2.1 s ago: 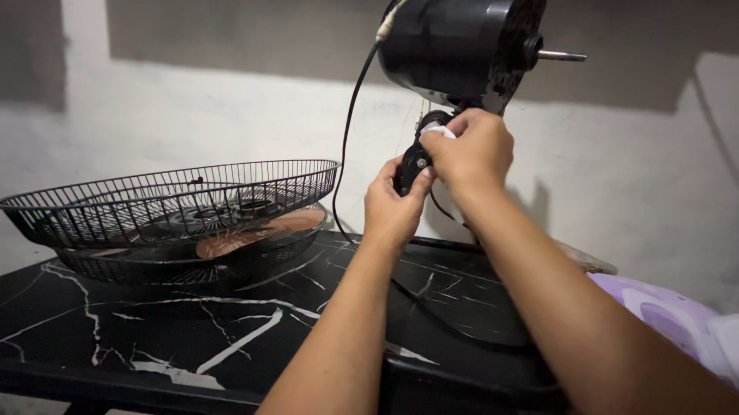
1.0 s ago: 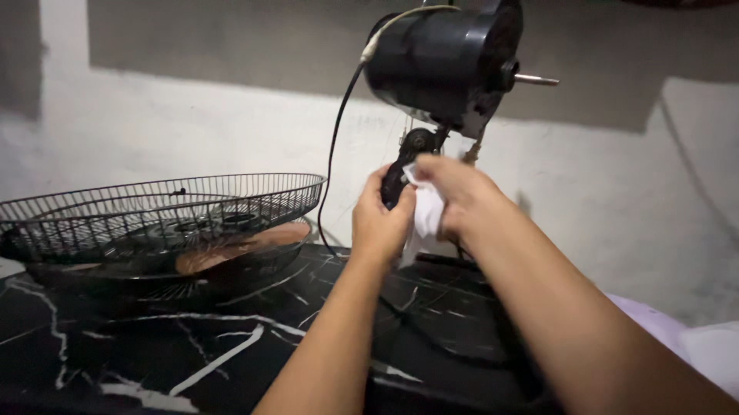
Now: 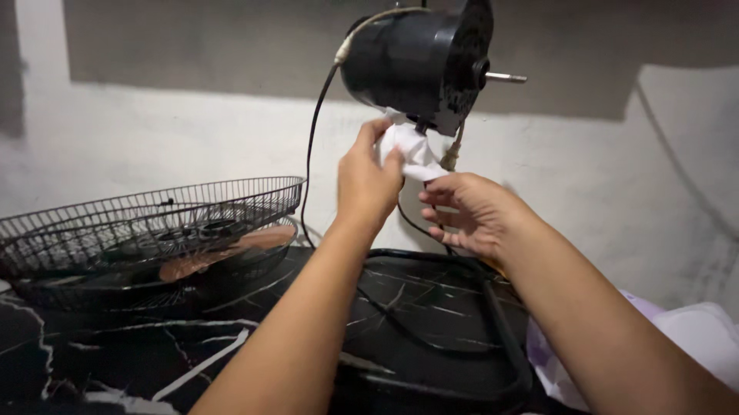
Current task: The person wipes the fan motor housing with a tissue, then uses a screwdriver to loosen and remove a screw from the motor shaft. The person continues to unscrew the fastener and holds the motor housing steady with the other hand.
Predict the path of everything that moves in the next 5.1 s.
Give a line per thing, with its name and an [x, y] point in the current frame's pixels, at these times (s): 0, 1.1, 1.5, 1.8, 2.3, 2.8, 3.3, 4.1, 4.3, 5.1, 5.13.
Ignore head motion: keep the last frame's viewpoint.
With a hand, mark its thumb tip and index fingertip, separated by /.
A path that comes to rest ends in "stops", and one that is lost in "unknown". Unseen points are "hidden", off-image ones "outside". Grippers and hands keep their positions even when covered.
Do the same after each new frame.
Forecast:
white tissue: [410, 151] [378, 208] [380, 217] [387, 224] [398, 164] [517, 195] outside [447, 136] [429, 192] hidden hidden
black fan motor on stand: [416, 71] [421, 65] [440, 63] [439, 57] [448, 50] [448, 50] [442, 48] [435, 42] [437, 45] [446, 50] [446, 50]
left hand: [398, 143]/[386, 117] [379, 218]/[364, 192] [388, 216]/[381, 196] [391, 218]/[394, 212] [396, 142]/[389, 133] [404, 144]/[373, 121] [406, 107]/[387, 100] [417, 115]/[394, 111] [416, 134]/[398, 130] [421, 243]/[425, 236] [421, 249]/[426, 242]
right hand: [427, 186]/[428, 189] [409, 164]/[404, 162] [414, 167]/[405, 164] [422, 172]/[408, 166] [456, 163]/[443, 190] [536, 170]/[532, 190] outside [471, 103]/[471, 106] [435, 189]/[428, 181] [550, 234]/[547, 229] [546, 236]/[547, 230]

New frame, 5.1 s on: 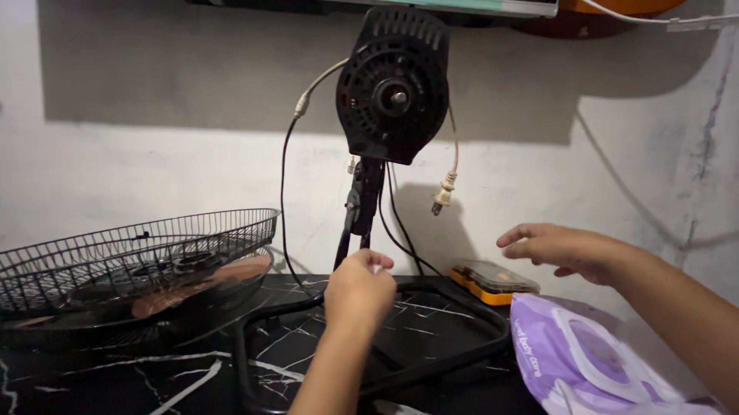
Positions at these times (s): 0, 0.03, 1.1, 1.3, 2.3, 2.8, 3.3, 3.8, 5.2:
purple wet wipes pack: [589, 360] [589, 360] [589, 360] [589, 360] [589, 360] [644, 377] [569, 315] [130, 179] [152, 249]
left hand: [383, 268]/[387, 262] [383, 274]/[388, 267] [473, 262]/[474, 268] [466, 255]/[468, 260] [465, 288]/[451, 289] [549, 315]/[536, 323] [429, 194]/[441, 203] [74, 132]/[88, 148] [471, 333]/[462, 335]
right hand: [503, 253]/[503, 247] [500, 254]/[504, 248] [507, 238]/[512, 254] [534, 240]/[530, 255] [520, 275]/[538, 272] [548, 273]/[551, 283] [573, 247]/[522, 264] [200, 140]/[215, 170] [571, 276]/[572, 283]

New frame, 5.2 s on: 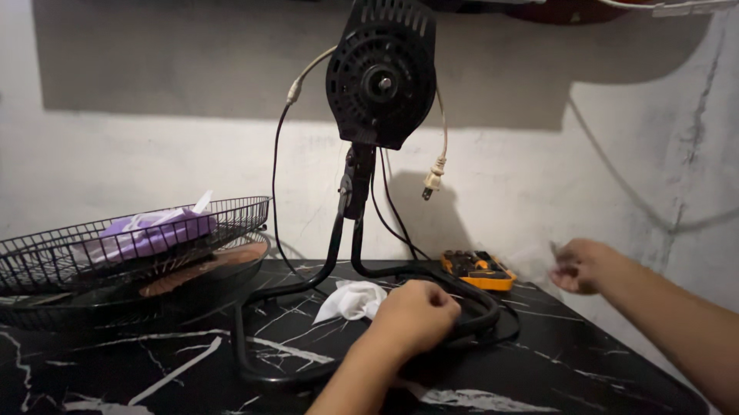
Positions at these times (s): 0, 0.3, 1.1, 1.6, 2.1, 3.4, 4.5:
orange tool case with clear lid: [478, 271] [504, 262] [500, 243] [420, 278] [410, 295] [420, 277] [410, 275]
black and orange screwdriver: hidden hidden [516, 234] [436, 274] [435, 291] [501, 262] [482, 263]
left hand: [454, 309]/[446, 312] [452, 257]/[457, 268] [426, 225]/[475, 232] [365, 247]/[389, 247] [358, 264]/[382, 260] [355, 244]/[386, 244] [351, 238]/[378, 239]
right hand: [557, 259]/[559, 266] [585, 230]/[576, 229] [617, 248]/[586, 258] [457, 231]/[453, 224] [404, 258]/[418, 256] [454, 207]/[458, 233] [417, 261]/[422, 266]

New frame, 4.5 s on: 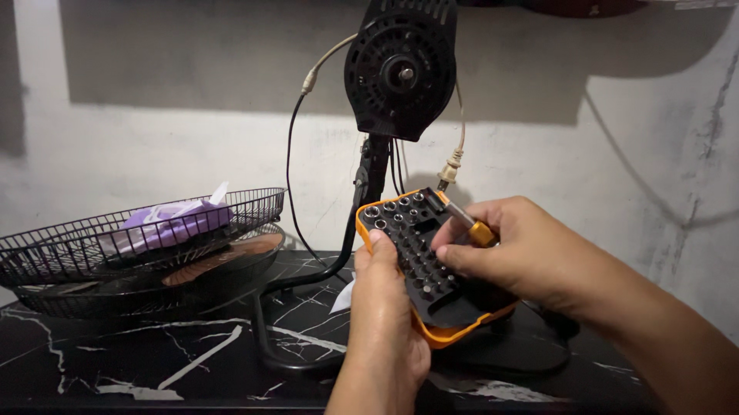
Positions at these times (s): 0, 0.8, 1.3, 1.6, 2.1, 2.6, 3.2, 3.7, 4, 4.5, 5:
orange tool case with clear lid: [432, 267] [427, 270] [424, 265] [426, 262] [429, 268] [423, 273] [422, 278] [514, 272] [520, 265] [511, 270] [485, 262]
black and orange screwdriver: [502, 256] [484, 255] [477, 252] [476, 250] [472, 246] [460, 251] [486, 231] [618, 241] [620, 251] [562, 263] [562, 274]
small metal screwdriver bit: hidden hidden hidden hidden hidden hidden [413, 247] [520, 201] [533, 217] [491, 243] [492, 252]
left hand: [369, 230]/[396, 231] [368, 229]/[392, 229] [367, 226]/[389, 225] [370, 225]/[394, 228] [376, 226]/[396, 234] [376, 229]/[390, 233] [366, 237]/[379, 243] [476, 252]/[500, 242] [468, 241]/[487, 236] [460, 245]/[473, 254] [455, 233]/[460, 243]
right hand: [437, 254]/[441, 258] [426, 261]/[426, 263] [418, 259]/[420, 262] [418, 257]/[419, 259] [417, 256]/[422, 262] [409, 263]/[423, 266] [423, 236]/[429, 244] [532, 182]/[533, 201] [544, 200]/[547, 215] [499, 229]/[503, 239] [503, 245]/[503, 248]

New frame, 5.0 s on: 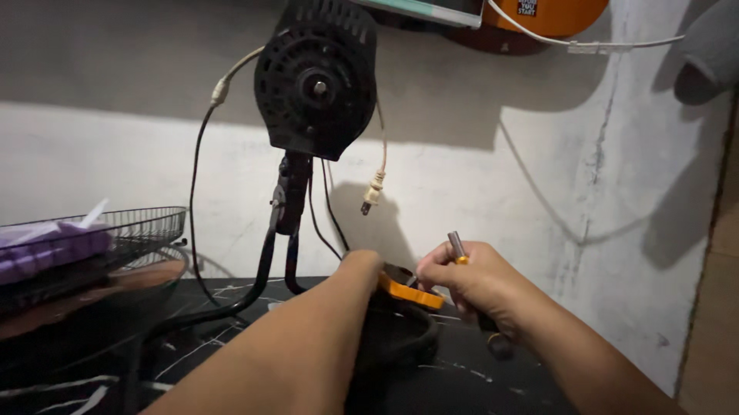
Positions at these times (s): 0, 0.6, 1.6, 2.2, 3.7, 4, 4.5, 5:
orange tool case with clear lid: [409, 288] [394, 296] stops
black and orange screwdriver: [478, 302] [446, 302] [390, 321] [409, 323] [387, 66] [374, 77] [384, 74] [380, 68]
small metal screwdriver bit: [412, 280] hidden [331, 192] [349, 207] hidden hidden hidden hidden
left hand: [382, 255]/[388, 265] [370, 278]/[389, 282] [314, 178]/[323, 164] [330, 193]/[347, 181] [290, 101]/[254, 88] [300, 114]/[254, 100] [311, 103]/[256, 68] [293, 29]/[287, 23]
right hand: [422, 273]/[423, 275] [375, 271]/[379, 287] [359, 218]/[328, 270] [359, 220]/[331, 268] [385, 33]/[392, 27] [370, 50]/[377, 43] [384, 35]/[386, 56] [375, 29]/[375, 46]

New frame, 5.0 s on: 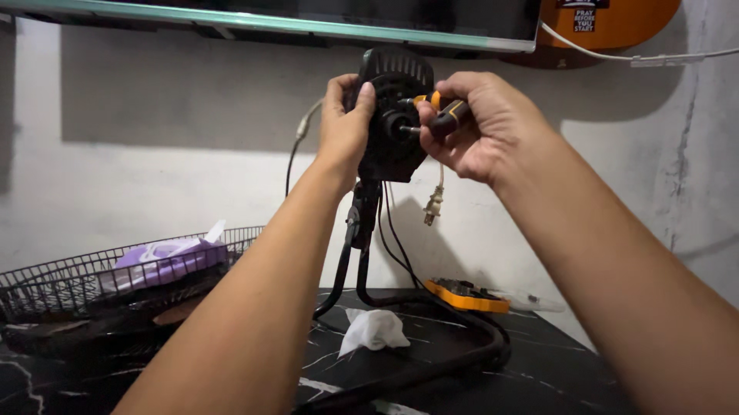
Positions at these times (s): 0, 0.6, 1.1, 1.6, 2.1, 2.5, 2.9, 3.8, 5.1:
black and orange screwdriver: [442, 110] [441, 106] [438, 100] [451, 108] [435, 108] [440, 112] [459, 110] [446, 111] [445, 116]
right hand: [438, 81]/[437, 92] [425, 94]/[424, 80] [427, 137]/[410, 137] [421, 104]/[424, 93] [442, 129]/[413, 99] [430, 136]/[406, 96] [447, 91]/[447, 103] [436, 86]/[436, 96] [446, 82]/[446, 97]

